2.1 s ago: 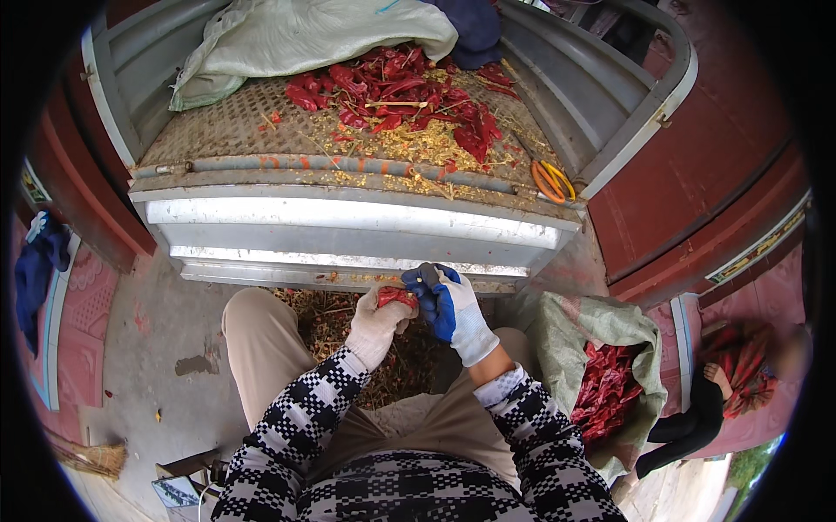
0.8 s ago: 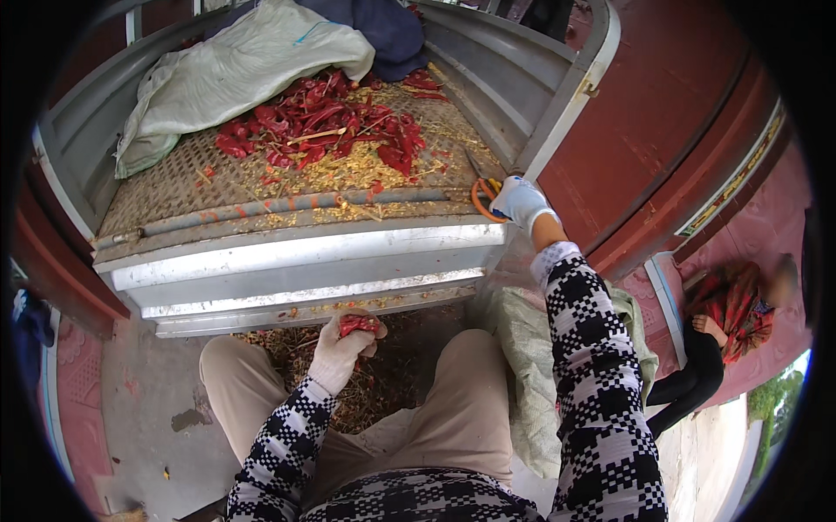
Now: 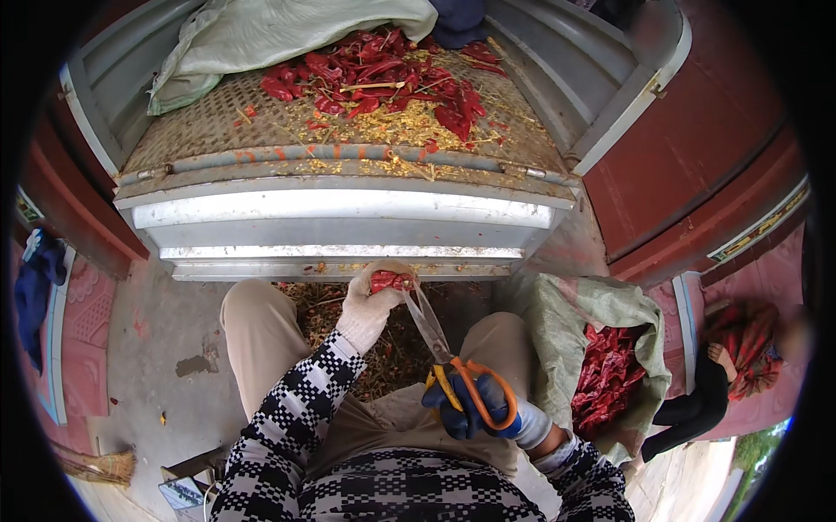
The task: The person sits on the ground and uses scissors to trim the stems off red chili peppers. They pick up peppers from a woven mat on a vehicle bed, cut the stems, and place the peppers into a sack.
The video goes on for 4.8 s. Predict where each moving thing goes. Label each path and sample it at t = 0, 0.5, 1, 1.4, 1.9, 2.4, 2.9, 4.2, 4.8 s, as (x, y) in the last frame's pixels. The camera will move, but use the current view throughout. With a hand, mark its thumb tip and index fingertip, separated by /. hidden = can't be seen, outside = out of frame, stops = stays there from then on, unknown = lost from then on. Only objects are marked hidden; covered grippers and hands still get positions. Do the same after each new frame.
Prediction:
orange-handled scissors: (452, 368) (456, 365) (461, 365) (468, 364) (439, 360) (452, 330) (519, 305) (528, 149) (528, 149)
handful of red chili peppers: (389, 281) (386, 280) (387, 284) (386, 289) (376, 285) (371, 281) (374, 282) (372, 271) (389, 279)
red chili pepper: hidden hidden hidden hidden hidden hidden hidden (484, 111) (399, 278)
left hand: (399, 294)/(405, 270) (397, 293)/(401, 267) (396, 296)/(400, 270) (397, 303)/(405, 280) (389, 299)/(393, 279) (386, 296)/(387, 281) (385, 294)/(393, 267) (394, 284)/(395, 262) (408, 295)/(414, 267)
right hand: (472, 379)/(429, 402) (496, 367)/(438, 390) (505, 354)/(438, 406) (496, 349)/(444, 400) (459, 358)/(419, 368) (451, 347)/(431, 350) (503, 327)/(504, 311) (483, 120)/(487, 120) (416, 304)/(420, 294)

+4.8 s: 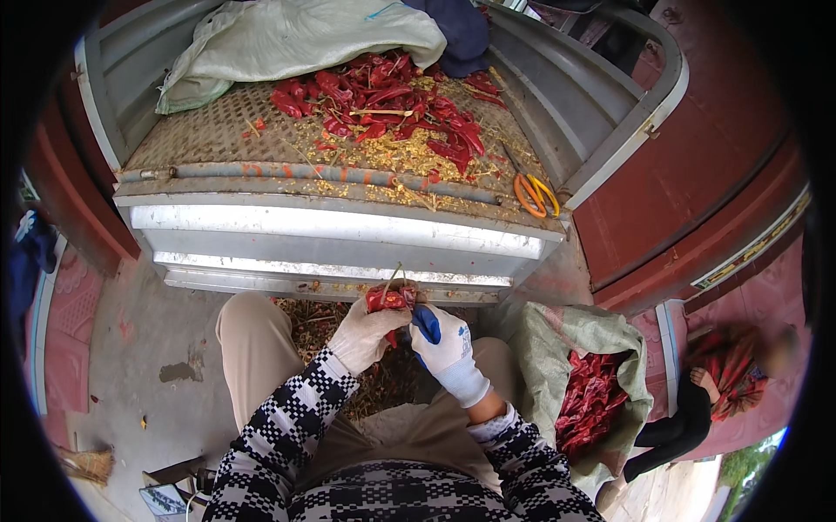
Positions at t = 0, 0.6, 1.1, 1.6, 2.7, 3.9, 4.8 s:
orange-handled scissors: (529, 188) (529, 188) (529, 188) (529, 188) (529, 188) (530, 187) (555, 243)
handful of red chili peppers: (387, 301) (393, 312) (393, 316) (396, 316) (393, 318) (376, 304) (377, 297)
red chili pepper: (396, 301) (401, 316) (400, 320) (414, 312) hidden hidden hidden
left hand: (404, 318)/(411, 291) (419, 332)/(416, 302) (418, 332)/(415, 311) (415, 330)/(412, 309) (397, 312)/(397, 301) (398, 316)/(395, 294) (399, 311)/(398, 291)
right hand: (411, 327)/(415, 317) (417, 314)/(412, 288) (422, 305)/(420, 292) (430, 284)/(413, 290) (420, 303)/(420, 289) (541, 202)/(555, 189) (549, 270)/(543, 258)

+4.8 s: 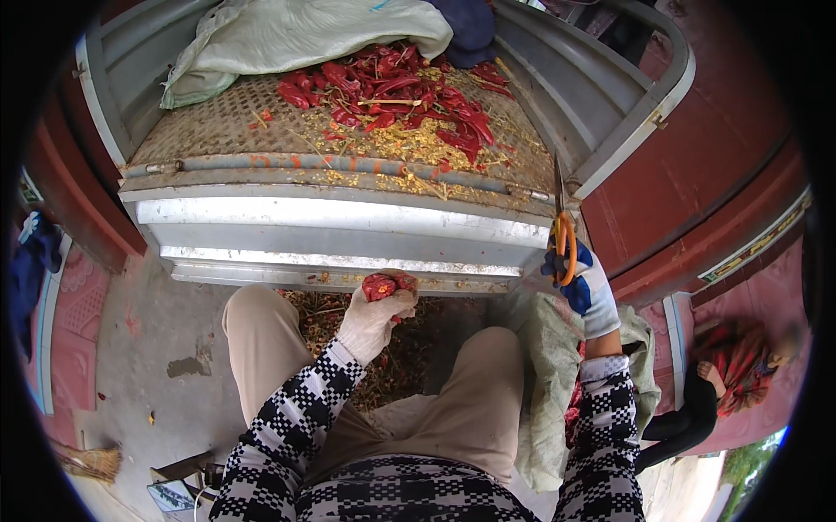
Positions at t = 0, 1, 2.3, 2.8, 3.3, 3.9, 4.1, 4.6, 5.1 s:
orange-handled scissors: (563, 231) (475, 397) (438, 399) (466, 366) (451, 370) (452, 378) (478, 330) (534, 176) (541, 176)
handful of red chili peppers: (384, 287) (382, 301) (383, 308) (380, 327) (380, 340) (389, 336) (396, 336) (396, 327) (401, 315)
left hand: (406, 300)/(406, 280) (402, 321)/(402, 294) (405, 319)/(413, 311) (399, 340)/(398, 341) (404, 355)/(398, 357) (405, 350)/(401, 353) (412, 351)/(411, 352) (412, 345)/(416, 334) (420, 337)/(423, 315)
right hand: (557, 259)/(550, 247) (512, 396)/(442, 427) (459, 392)/(425, 422) (461, 387)/(461, 361) (457, 405)/(476, 363) (458, 398)/(461, 378) (482, 349)/(491, 334) (538, 182)/(548, 185) (500, 193)/(512, 185)

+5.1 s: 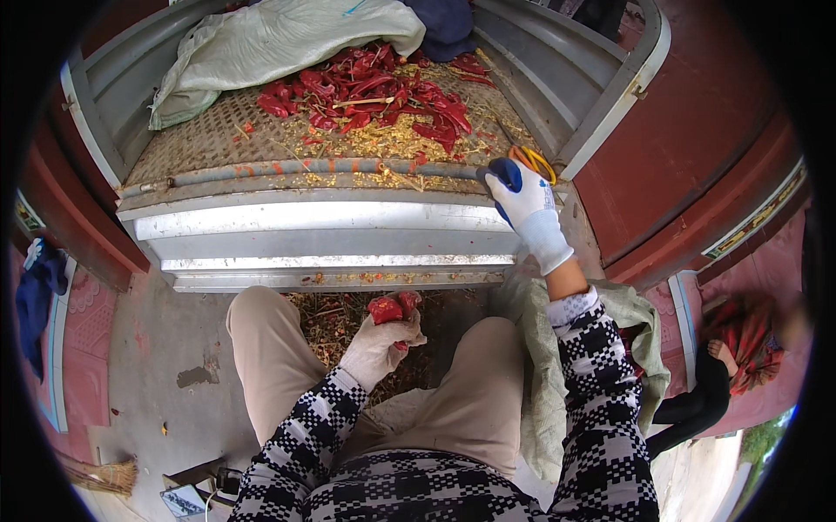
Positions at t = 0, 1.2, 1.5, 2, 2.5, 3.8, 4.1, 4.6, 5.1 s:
handful of red chili peppers: (392, 308) (636, 334) hidden hidden hidden hidden hidden hidden hidden
red chili pepper: hidden hidden hidden hidden (436, 133) (427, 120) (470, 118) hidden hidden
left hand: (411, 329)/(414, 307) (436, 341)/(462, 318) (422, 331)/(432, 319) (414, 331)/(416, 314) (424, 342)/(421, 323) (414, 317)/(414, 309) (417, 319)/(419, 309) (430, 328)/(431, 321) (407, 313)/(408, 303)
right hand: (483, 180)/(496, 171) (618, 343)/(637, 326) (580, 341)/(587, 326) (589, 354)/(593, 355) (558, 263)/(565, 255) (446, 131)/(447, 118) (500, 141)/(495, 134) (616, 297)/(621, 289) (451, 127)/(464, 118)

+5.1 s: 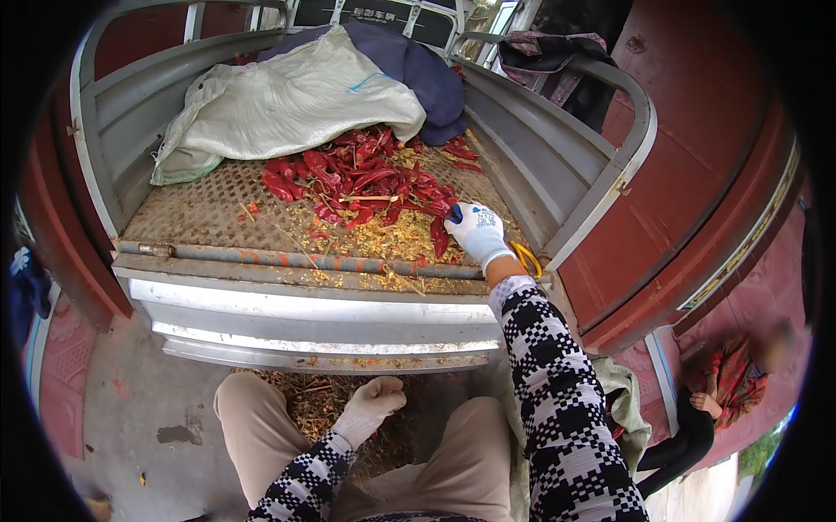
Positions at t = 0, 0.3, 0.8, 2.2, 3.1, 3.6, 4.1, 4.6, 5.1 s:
red chili pepper: (443, 209) (445, 208) (444, 207) (398, 375) (390, 408) (394, 397) (381, 384) (379, 383) (372, 377)
red chili pepper: (439, 236) (439, 236) (439, 236) (439, 236) (439, 236) (439, 236) (439, 236) (437, 235) (458, 229)
left hand: (403, 400)/(402, 389) (409, 401)/(409, 388) (412, 403)/(412, 388) (393, 378)/(403, 368) (400, 396)/(405, 387) (400, 399)/(401, 385) (397, 395)/(397, 385) (394, 392)/(398, 384) (390, 381)/(400, 380)
right hand: (446, 223)/(458, 213) (453, 218)/(462, 213) (452, 219)/(457, 209) (418, 385)/(427, 378) (405, 389)/(397, 368) (401, 382)/(403, 367) (444, 340)/(452, 325) (430, 228)/(452, 218) (465, 213)/(468, 217)

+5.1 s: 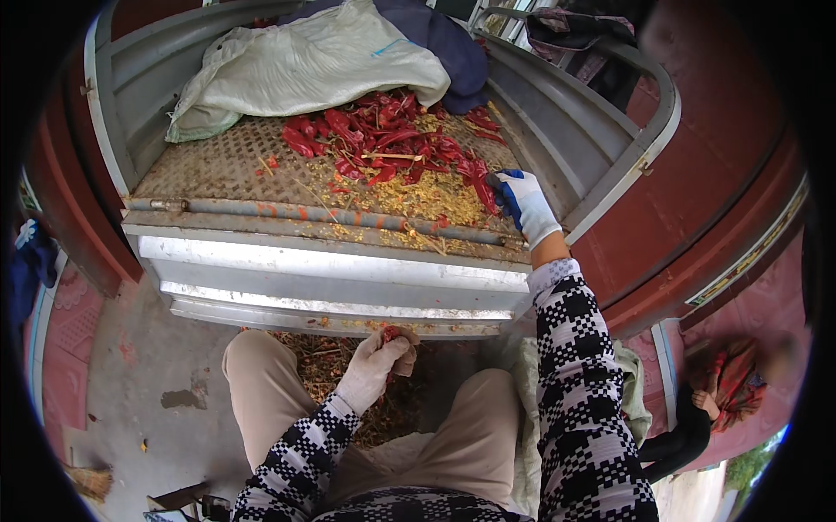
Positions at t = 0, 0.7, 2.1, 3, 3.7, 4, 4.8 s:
red chili pepper: (391, 335) (388, 333) (392, 350) (396, 354) (387, 345) stops
red chili pepper: (485, 194) (405, 332) (407, 352) (415, 355) (398, 341) (396, 336) (398, 345)
red chili pepper: hidden (479, 174) (479, 174) (479, 174) (482, 172) (486, 167) (413, 336)
left hand: (407, 342)/(416, 343) (398, 337)/(407, 330) (406, 364)/(411, 343) (412, 369)/(418, 350) (408, 362)/(405, 349) (409, 353)/(413, 341) (412, 354)/(418, 334)
right hand: (492, 180)/(495, 185) (412, 355)/(419, 341) (418, 340)/(407, 331) (446, 311)/(433, 314) (487, 187)/(497, 171) (494, 183)/(500, 175) (417, 358)/(408, 368)

